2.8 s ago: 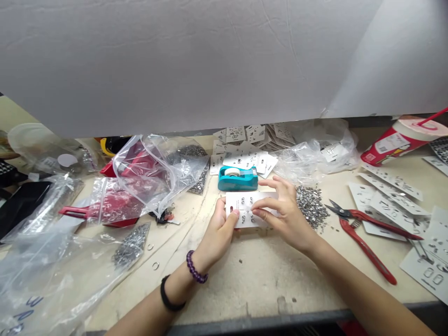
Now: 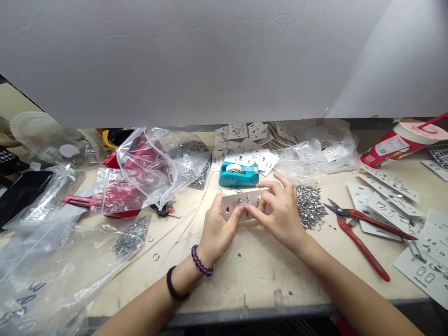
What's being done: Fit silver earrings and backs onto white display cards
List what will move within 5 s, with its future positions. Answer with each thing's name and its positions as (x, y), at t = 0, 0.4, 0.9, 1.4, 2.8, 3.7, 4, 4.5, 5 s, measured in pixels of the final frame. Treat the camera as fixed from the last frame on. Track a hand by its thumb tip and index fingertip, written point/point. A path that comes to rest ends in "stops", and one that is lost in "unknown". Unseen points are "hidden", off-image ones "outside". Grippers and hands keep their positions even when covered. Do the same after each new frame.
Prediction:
white display card with silver earrings: (246, 203) (247, 205) (253, 207) (257, 213) (261, 217) (258, 217) (275, 189) (257, 155) (259, 156)
left hand: (243, 205)/(236, 202) (244, 205)/(237, 200) (246, 204)/(240, 199) (250, 209)/(245, 203) (253, 212)/(248, 207) (249, 208)/(244, 201) (240, 203)/(248, 196) (250, 212)/(258, 217) (253, 217)/(258, 220)
right hand: (249, 205)/(263, 215) (252, 207)/(264, 211) (247, 167)/(248, 171) (251, 162)/(251, 170) (263, 166)/(265, 170) (275, 197)/(273, 192) (298, 185)/(300, 180) (275, 161)/(269, 150) (360, 197)/(372, 178)

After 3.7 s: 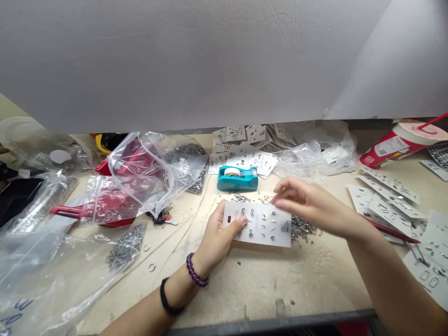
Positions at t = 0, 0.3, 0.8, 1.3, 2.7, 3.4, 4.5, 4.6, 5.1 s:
white display card with silver earrings: (258, 224) (274, 195) (255, 158) stops
white display card with silver earrings: (386, 210) (386, 210) (386, 210) (386, 204) (240, 196) (245, 203) (248, 205) stops
left hand: (247, 215)/(242, 207) (239, 210)/(246, 201) (249, 220)/(257, 224) (252, 225)/(257, 227) (243, 210)/(242, 196) (242, 212)/(247, 204) (244, 217)/(251, 212) (245, 219)/(252, 213) (245, 216)/(251, 209)
right hand: (274, 203)/(272, 198) (299, 191)/(299, 185) (274, 164)/(267, 153) (360, 199)/(372, 180) (270, 199)/(271, 194) (256, 217)/(256, 221) (252, 217)/(257, 224) (252, 217)/(258, 224) (253, 218)/(265, 210)

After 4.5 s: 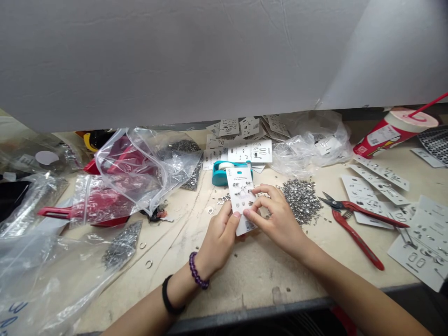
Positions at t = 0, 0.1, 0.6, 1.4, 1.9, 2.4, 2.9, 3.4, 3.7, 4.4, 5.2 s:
white display card with silver earrings: (242, 199) (243, 199) (244, 196) (234, 192) (231, 192) (206, 184) (204, 184) (208, 185) (212, 186) (219, 192) (242, 208)
left hand: (239, 211)/(247, 206) (240, 213)/(247, 206) (239, 209)/(246, 203) (238, 205)/(233, 196) (237, 203)/(233, 198) (218, 191)/(213, 184) (215, 190)/(212, 184) (219, 192)/(215, 186) (221, 193)/(218, 186) (228, 198)/(224, 190) (236, 207)/(219, 183)
right hand: (247, 210)/(253, 217) (247, 211)/(254, 217) (247, 211)/(260, 203) (248, 216)/(263, 228) (246, 218)/(260, 230) (262, 177)/(261, 192) (240, 170)/(244, 172) (247, 162)/(249, 169) (250, 163)/(252, 169) (252, 166)/(255, 171) (264, 195)/(278, 171)

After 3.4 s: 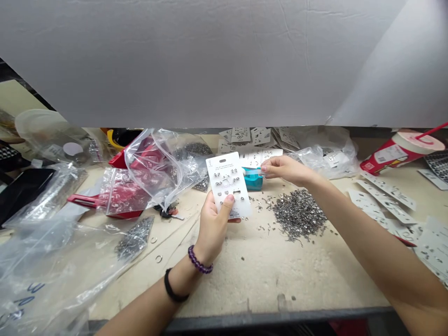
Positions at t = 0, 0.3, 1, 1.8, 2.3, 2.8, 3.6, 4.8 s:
white display card with silver earrings: (228, 186) (231, 187) (237, 192) (257, 208) (255, 212) (253, 216) (256, 227) (255, 239)
left hand: (234, 194)/(228, 188) (236, 194)/(231, 188) (242, 200)/(237, 193) (248, 210)/(233, 185) (250, 212)/(248, 202) (246, 211)/(246, 210) (247, 214)/(250, 211) (248, 230)/(253, 215)
right hand: (260, 168)/(261, 175) (262, 169)/(264, 175) (262, 172)/(266, 177) (277, 200)/(290, 179) (269, 217)/(285, 193) (265, 220)/(279, 198) (266, 218)/(277, 190) (265, 232)/(268, 193)

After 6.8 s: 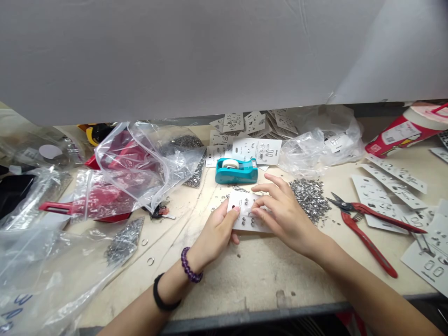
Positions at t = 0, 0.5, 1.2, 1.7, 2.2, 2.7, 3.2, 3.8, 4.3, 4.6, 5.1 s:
white display card with silver earrings: (253, 212) (253, 212) (250, 212) (252, 210) (253, 212) (249, 215) (254, 210) (287, 140) (275, 142) stops
white display card with silver earrings: (375, 201) (375, 201) (375, 201) (375, 201) (375, 201) (375, 201) (375, 201) (375, 201) (387, 212) (368, 157) (226, 190)
left hand: (242, 205)/(246, 206) (245, 210)/(246, 206) (246, 210)/(243, 206) (241, 204)/(239, 201) (246, 210)/(244, 212) (245, 217)/(246, 214) (242, 205)/(241, 209) (220, 196)/(226, 195) (224, 199)/(226, 199) (233, 205)/(237, 202) (224, 196)/(224, 183)
right hand: (256, 208)/(256, 211) (255, 210)/(255, 213) (252, 211)/(251, 215) (265, 203)/(266, 190) (254, 213)/(255, 193) (253, 212)/(257, 211) (271, 191)/(270, 178) (312, 132)/(316, 120) (362, 185)/(371, 194) (382, 165)/(370, 158) (248, 157)/(248, 159)

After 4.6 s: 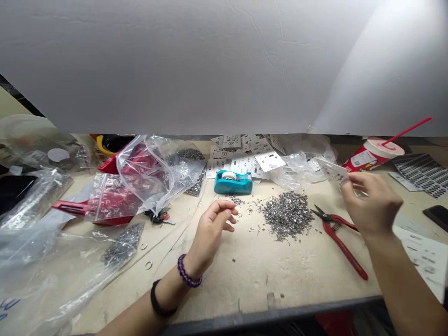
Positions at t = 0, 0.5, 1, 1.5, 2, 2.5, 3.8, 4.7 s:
white display card with silver earrings: (336, 175) (226, 196) (226, 198) (227, 198) (230, 200) (236, 202) (240, 205) (241, 205)
left hand: (232, 209)/(235, 207) (225, 201)/(224, 191) (224, 202)/(224, 191) (224, 202)/(224, 191) (227, 203)/(227, 193) (232, 209)/(232, 196) (242, 221)/(241, 203) (248, 218)/(241, 205)
right hand: (346, 181)/(338, 176) (245, 170)/(245, 172) (243, 171)/(246, 178) (251, 172)/(252, 180) (253, 177)/(256, 183) (263, 191)/(261, 196) (248, 222)/(244, 211) (247, 222)/(244, 210)

